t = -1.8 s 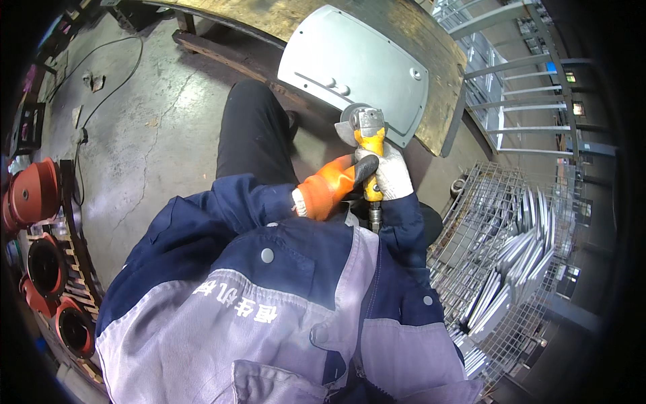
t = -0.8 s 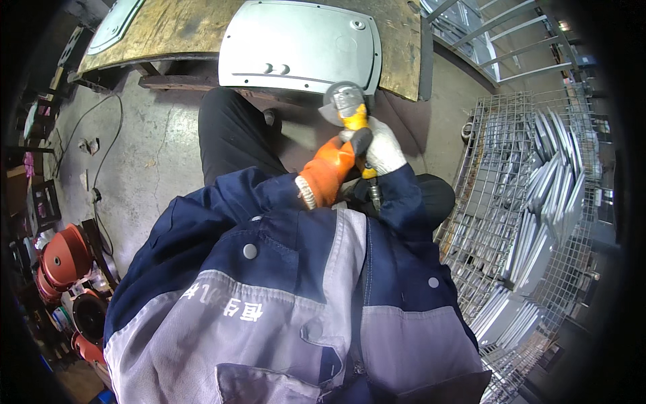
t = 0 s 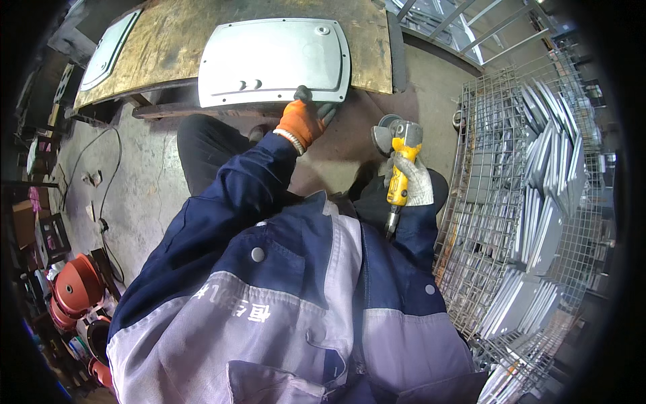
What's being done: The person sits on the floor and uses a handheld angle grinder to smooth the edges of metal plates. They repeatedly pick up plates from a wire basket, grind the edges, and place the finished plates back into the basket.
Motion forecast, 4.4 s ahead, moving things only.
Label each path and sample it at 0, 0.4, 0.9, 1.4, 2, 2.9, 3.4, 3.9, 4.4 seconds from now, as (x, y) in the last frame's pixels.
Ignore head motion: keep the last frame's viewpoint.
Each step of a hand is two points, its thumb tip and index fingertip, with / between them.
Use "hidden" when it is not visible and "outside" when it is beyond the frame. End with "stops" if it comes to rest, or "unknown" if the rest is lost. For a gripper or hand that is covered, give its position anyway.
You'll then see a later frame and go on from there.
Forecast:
yellow angle grinder: (404, 158) (386, 160) (376, 160) (380, 176) (396, 200) (420, 221) (421, 223) (417, 223) (416, 219)
gray metal plate: (275, 62) (242, 75) (235, 69) (222, 37) (189, 24) (196, 17) stops
gray metal plate: hidden hidden hidden hidden (555, 249) (552, 254) (552, 250) (550, 245) (567, 254)
left hand: (316, 100)/(328, 95) (221, 107)/(236, 103) (195, 99)/(221, 92) (195, 81)/(197, 64) (183, 5)/(192, 14) (536, 251)/(520, 255) (539, 249)/(527, 251) (548, 228)/(542, 231) (572, 238)/(568, 244)
right hand: (396, 157)/(395, 154) (378, 169)/(375, 158) (382, 172)/(366, 162) (382, 187)/(371, 179) (394, 202)/(385, 195) (418, 226)/(407, 220) (417, 227)/(412, 220) (415, 226)/(406, 217) (416, 221)/(407, 216)

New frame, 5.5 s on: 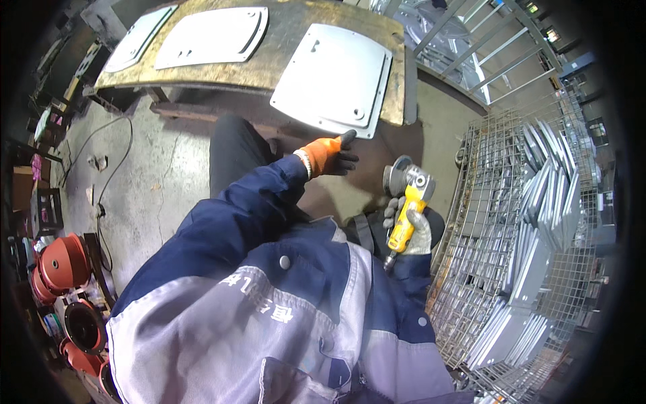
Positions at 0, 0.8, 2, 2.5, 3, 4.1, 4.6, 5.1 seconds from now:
yellow angle grinder: (412, 200) (310, 122) (391, 160) (280, 130) (326, 155) (389, 208) (321, 144) (313, 130)
gray metal plate: (333, 80) (333, 80) (333, 80) (333, 80) (333, 80) (321, 89) (318, 73) (318, 73)
left hand: (351, 139)/(358, 153) (298, 132)/(316, 142) (383, 164)/(385, 182) (272, 140)/(290, 146) (322, 168)/(329, 177) (266, 115)/(273, 119) (280, 148)/(291, 149) (303, 146)/(314, 149)
right hand: (411, 213)/(402, 201) (302, 125)/(302, 125) (382, 158)/(383, 157) (276, 136)/(282, 136) (320, 159)/(317, 156) (377, 215)/(379, 209) (311, 154)/(314, 148) (308, 136)/(305, 134)

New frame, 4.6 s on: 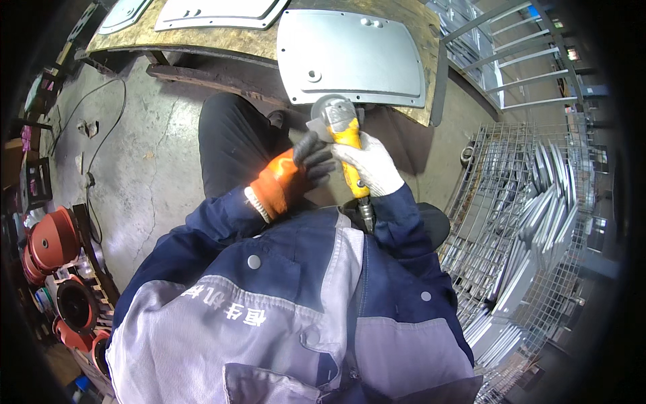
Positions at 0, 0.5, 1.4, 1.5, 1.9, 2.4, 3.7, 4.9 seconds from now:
yellow angle grinder: (346, 139) (339, 122) (413, 148) (412, 160) (356, 132) (358, 132) (310, 134) (406, 167)
left hand: (304, 142)/(314, 143) (327, 139)/(336, 143) (337, 104)/(340, 101) (329, 109)/(333, 101) (315, 125)/(335, 136) (349, 133)/(357, 151) (305, 140)/(314, 151) (413, 178)/(400, 182)
right hand: (336, 150)/(337, 142) (333, 129)/(329, 124) (404, 150)/(404, 149) (402, 161)/(401, 160) (344, 136)/(344, 136) (351, 135)/(346, 132) (307, 137)/(309, 134) (398, 169)/(399, 174)

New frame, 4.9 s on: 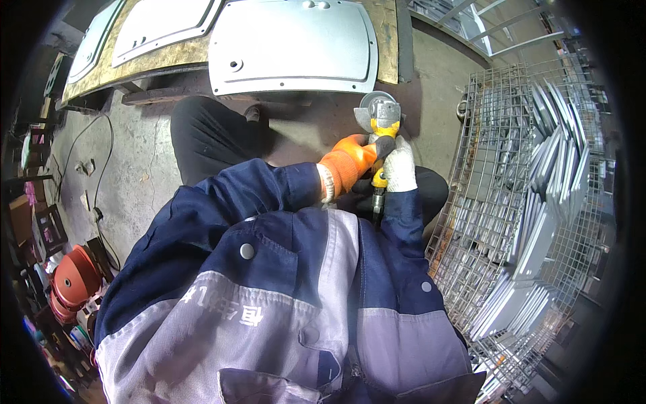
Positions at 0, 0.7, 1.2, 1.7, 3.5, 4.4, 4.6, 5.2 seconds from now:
yellow angle grinder: (383, 132) (382, 130) (382, 128) (342, 120) (419, 165) (335, 122) (309, 113) (409, 95)
left hand: (388, 142)/(379, 150) (386, 139)/(382, 147) (387, 135)/(387, 146) (343, 128)/(352, 137) (309, 92)/(317, 79) (313, 147)/(326, 142) (307, 134)/(317, 133) (355, 115)/(365, 118)
right hand: (375, 137)/(379, 141) (376, 139)/(378, 134) (379, 142)/(380, 133) (348, 132)/(342, 120) (413, 165)/(410, 160) (332, 130)/(332, 126) (300, 124)/(302, 116) (399, 86)/(400, 91)

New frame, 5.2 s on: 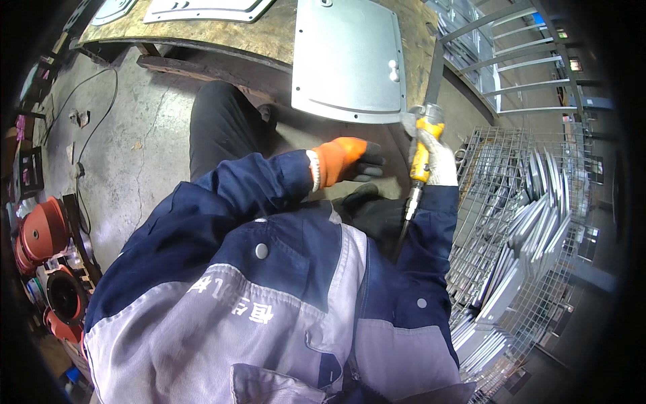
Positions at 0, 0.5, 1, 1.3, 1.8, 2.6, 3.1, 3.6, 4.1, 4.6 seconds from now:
yellow angle grinder: (426, 141) (348, 153) (316, 141) (392, 155) (329, 154) (357, 160) (409, 194) (431, 223) (376, 188) (292, 125)
gray metal plate: (348, 59) (348, 59) (348, 59) (348, 59) (348, 59) (348, 59) (349, 61) (305, 42) (300, 30) (267, 31)
left hand: (374, 147)/(381, 152) (308, 166)/(321, 158) (310, 192)/(319, 188) (359, 198)/(376, 187) (322, 200)/(337, 186) (345, 192)/(356, 184) (340, 120)/(350, 113) (236, 81)/(240, 76) (247, 69)/(263, 78) (226, 121)/(251, 116)
right hand: (420, 131)/(418, 135) (339, 162)/(339, 155) (302, 153)/(310, 146) (380, 155)/(383, 155) (321, 166)/(319, 157) (346, 163)/(350, 160) (408, 204)/(403, 185) (434, 248)/(426, 234) (372, 206)/(364, 187) (278, 140)/(282, 128)

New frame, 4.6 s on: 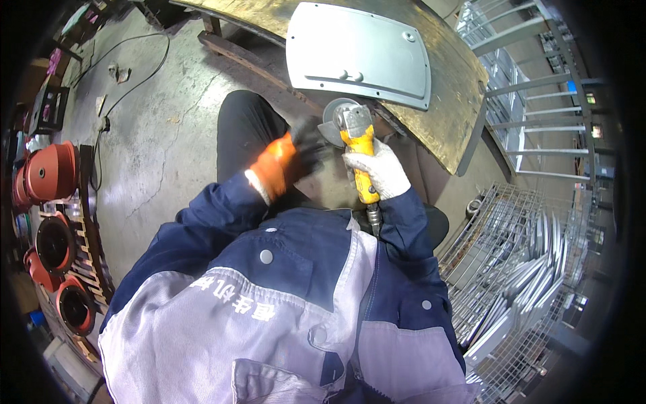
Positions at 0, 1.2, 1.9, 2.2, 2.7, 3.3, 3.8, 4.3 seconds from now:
yellow angle grinder: (359, 148) (409, 180) (389, 167) (379, 150) (360, 123) (399, 183) (397, 175) (431, 214)
gray metal plate: (356, 55) (361, 64) (392, 103) stops
left hand: (297, 125)/(318, 128) (322, 105)/(335, 98) (368, 167)/(378, 182) (362, 158)/(367, 165) (345, 131)/(357, 140) (394, 182)/(387, 203) (392, 183)/(387, 194) (429, 211)/(413, 225)
right hand: (345, 158)/(348, 147) (393, 186)/(398, 179) (379, 175)/(380, 169) (370, 160)/(368, 152) (350, 130)/(353, 130) (390, 183)/(389, 171) (388, 183)/(386, 178) (420, 215)/(421, 207)

